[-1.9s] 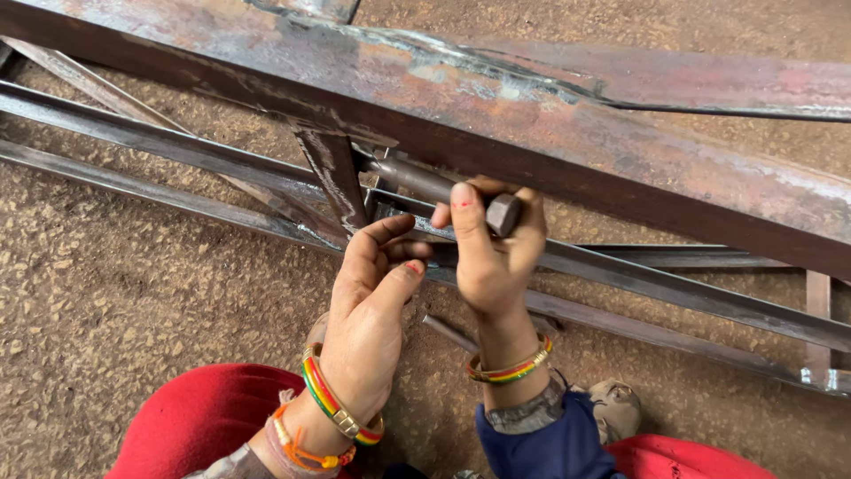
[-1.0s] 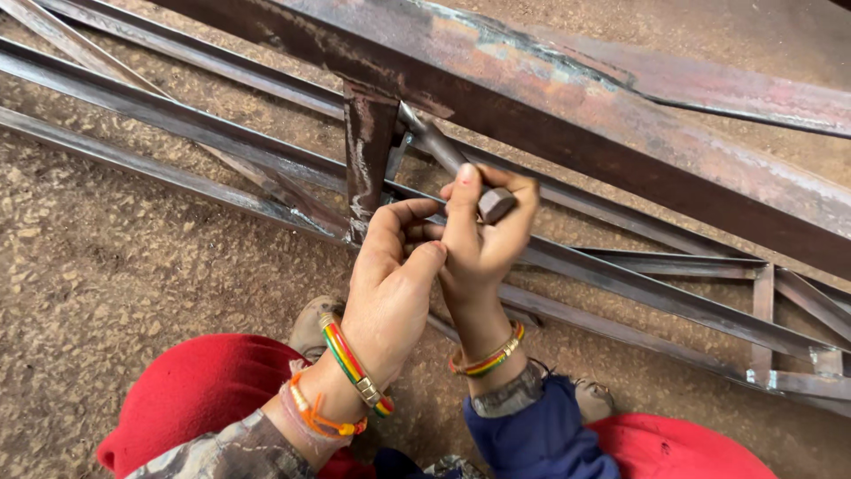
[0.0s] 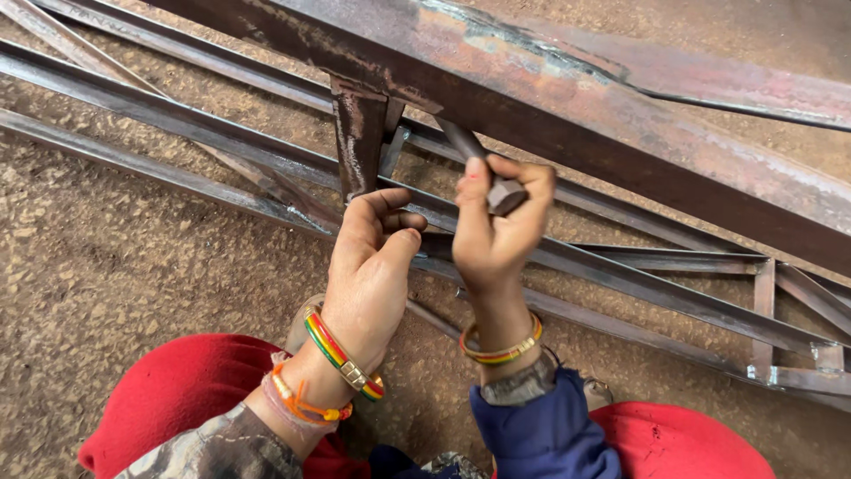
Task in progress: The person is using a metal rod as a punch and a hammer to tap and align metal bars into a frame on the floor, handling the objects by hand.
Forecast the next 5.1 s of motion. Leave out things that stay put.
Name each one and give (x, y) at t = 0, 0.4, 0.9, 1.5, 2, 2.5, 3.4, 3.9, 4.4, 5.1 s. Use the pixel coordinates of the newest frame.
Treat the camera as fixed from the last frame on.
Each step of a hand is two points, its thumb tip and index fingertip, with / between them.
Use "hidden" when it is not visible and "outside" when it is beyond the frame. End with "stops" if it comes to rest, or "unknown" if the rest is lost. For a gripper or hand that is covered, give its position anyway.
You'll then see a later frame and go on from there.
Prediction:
short steel chisel punch with hexagonal head: (472, 153) (460, 149) (445, 159) (447, 157) (449, 158) (432, 156) (464, 170) (447, 157) (474, 160) (499, 174)
left hand: (412, 239)/(407, 199) (419, 236)/(415, 198) (426, 236)/(425, 201) (425, 238)/(424, 203) (416, 241)/(416, 205) (406, 248)/(405, 210) (426, 252)/(425, 218) (437, 244)/(438, 215) (438, 246)/(435, 218) (444, 243)/(441, 213)
right hand: (470, 169)/(492, 166) (471, 171)/(494, 170) (446, 173)/(461, 173) (454, 184)/(478, 180) (444, 172)/(466, 167) (424, 172)/(444, 163) (458, 179)/(478, 175) (452, 179)/(468, 179) (480, 180)/(498, 176) (514, 200)/(528, 201)

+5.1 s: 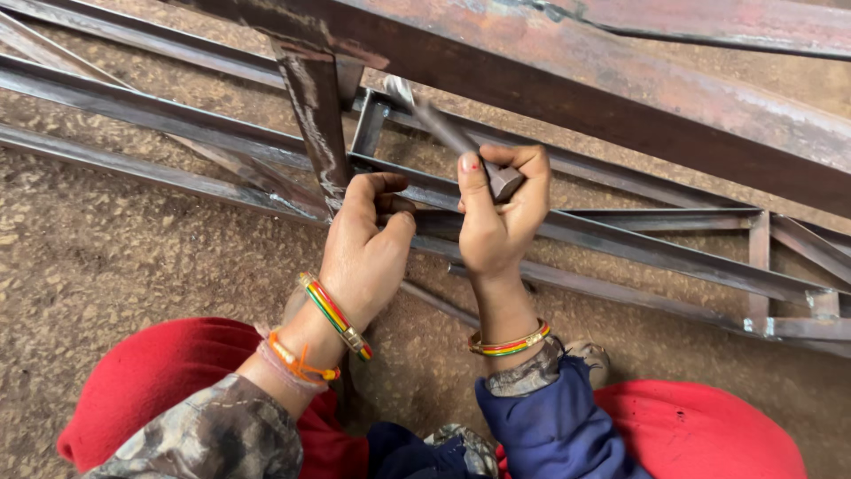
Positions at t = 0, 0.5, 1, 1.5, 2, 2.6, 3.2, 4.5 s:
short steel chisel punch with hexagonal head: (453, 136) (471, 211) (422, 194) (419, 192) (463, 240) (448, 297) (459, 311) (481, 284)
hammer with long steel pipe handle: (459, 313) (459, 313) (459, 313) (459, 313) (459, 313) (467, 312) (463, 329) (538, 351)
left hand: (403, 213)/(399, 183) (461, 360)/(468, 323) (417, 295)/(419, 265) (413, 251)/(401, 206) (447, 242)/(446, 220) (432, 310)/(429, 300) (446, 330)/(442, 315) (476, 307)/(465, 292)
right hand: (470, 163)/(486, 162) (485, 209)/(494, 211) (440, 201)/(447, 198) (437, 190)/(445, 193) (441, 229)/(451, 231) (486, 342)/(490, 331) (481, 336)/(480, 322) (542, 309)/(542, 318)

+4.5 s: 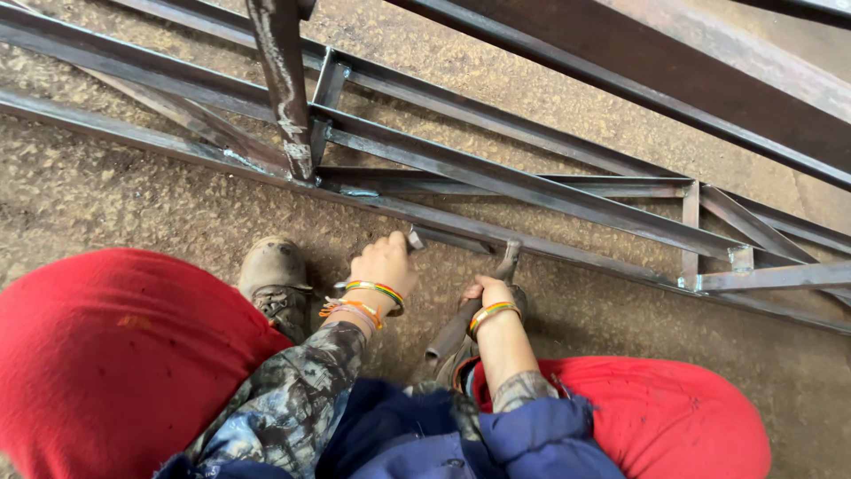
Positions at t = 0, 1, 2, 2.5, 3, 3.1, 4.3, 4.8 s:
short steel chisel punch with hexagonal head: (414, 239) (346, 123) (345, 148) (345, 142) (327, 136) (329, 138) (320, 131) (330, 143)
hammer with long steel pipe handle: (471, 306) (413, 211) (400, 177) (419, 194) (407, 207) (406, 210) (378, 220) (383, 232)
left hand: (408, 263)/(397, 248) (345, 135)/(346, 123) (336, 155)/(346, 153) (339, 145)/(346, 137) (325, 152)/(331, 119) (325, 153)/(332, 119) (313, 144)/(319, 109) (323, 160)/(331, 134)
right hand: (478, 267)/(478, 275) (391, 231)/(400, 247) (383, 175)/(386, 185) (399, 199)/(402, 207) (376, 218)/(377, 233) (365, 223)/(369, 238) (347, 239)/(358, 255) (349, 239)/(360, 249)

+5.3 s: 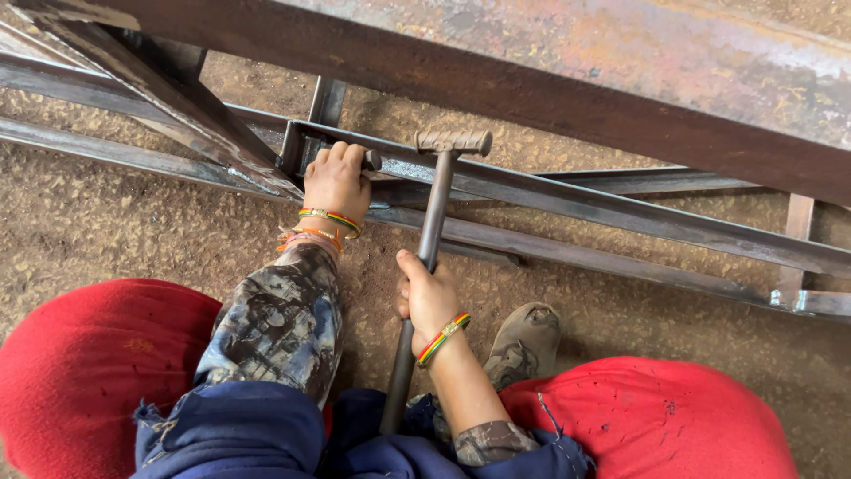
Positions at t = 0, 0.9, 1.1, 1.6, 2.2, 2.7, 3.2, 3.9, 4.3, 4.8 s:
short steel chisel punch with hexagonal head: (366, 158) (346, 152) (346, 148) (330, 90) (326, 101) (327, 104) (331, 97) (331, 116) stops
hammer with long steel pipe handle: (427, 255) (426, 248) (438, 241) (436, 234) (401, 217) (398, 214) (420, 208) (399, 213) (410, 213) (411, 207)
left hand: (363, 178)/(364, 156) (347, 170)/(343, 151) (346, 163)/(339, 142) (334, 121)/(315, 117) (324, 127)/(309, 116) (326, 130)/(311, 118) (341, 108)/(314, 104) (330, 132)/(313, 127) (328, 131)/(312, 126) (333, 108)/(309, 116)
right hand: (401, 252)/(411, 263) (401, 246)/(407, 265) (414, 236)/(418, 251) (411, 237)/(415, 249) (380, 216)/(381, 234) (380, 209)/(383, 227) (401, 189)/(401, 208) (379, 203)/(387, 223) (391, 204)/(391, 228) (391, 197)/(390, 212)

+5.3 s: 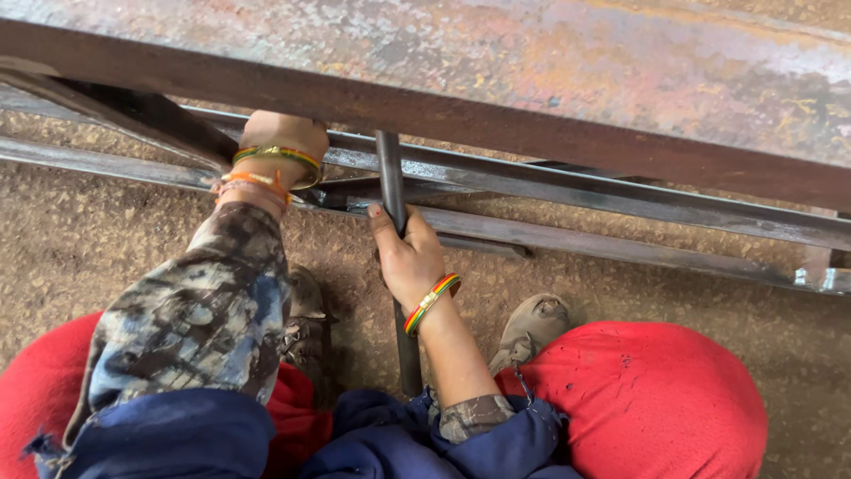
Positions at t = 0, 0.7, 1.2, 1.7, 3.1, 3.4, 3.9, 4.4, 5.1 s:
hammer with long steel pipe handle: (395, 216) (392, 216) (380, 220) (390, 218) (389, 217) (399, 214) (378, 224) (461, 217) (487, 213)
left hand: (320, 124)/(309, 130) (311, 151)/(304, 148) (312, 141)/(303, 140) (310, 136)/(296, 135) (325, 135)/(310, 136) (305, 136)/(293, 136) (322, 163)/(308, 152) (325, 159)/(304, 153) (316, 143)/(297, 135)
right hand: (371, 206)/(376, 220) (369, 208)/(376, 217) (357, 217)/(368, 236) (368, 213)/(375, 236) (365, 213)/(379, 240) (377, 203)/(383, 229) (358, 214)/(360, 236) (486, 183)/(461, 209) (511, 186)/(482, 210)

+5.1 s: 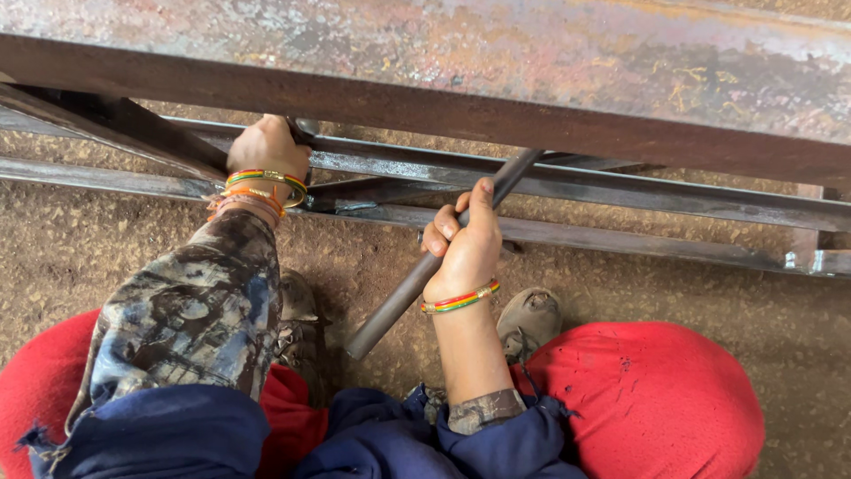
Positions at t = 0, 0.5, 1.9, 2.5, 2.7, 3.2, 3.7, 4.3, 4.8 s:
short steel chisel punch with hexagonal head: (300, 130) (295, 127) (301, 123) (301, 122) (300, 129) (297, 118) (301, 128) (304, 128) (369, 175)
hammer with long steel pipe handle: (471, 210) (442, 206) (389, 208) (394, 207) (369, 220) (402, 208) (373, 218) (403, 210) (437, 210)
left hand: (305, 147)/(285, 140) (303, 140)/(277, 139) (297, 140)/(284, 133) (300, 147)/(280, 139) (300, 150)/(283, 137) (296, 139)/(275, 124) (289, 146)/(280, 138) (291, 145)/(283, 134) (382, 189)/(364, 166)
right hand: (494, 182)/(466, 208) (433, 180)/(423, 211) (366, 208)/(373, 228) (374, 199)/(376, 221) (350, 218)/(365, 243) (381, 198)/(383, 223) (354, 217)/(367, 242) (385, 197)/(386, 218) (429, 191)/(424, 218)

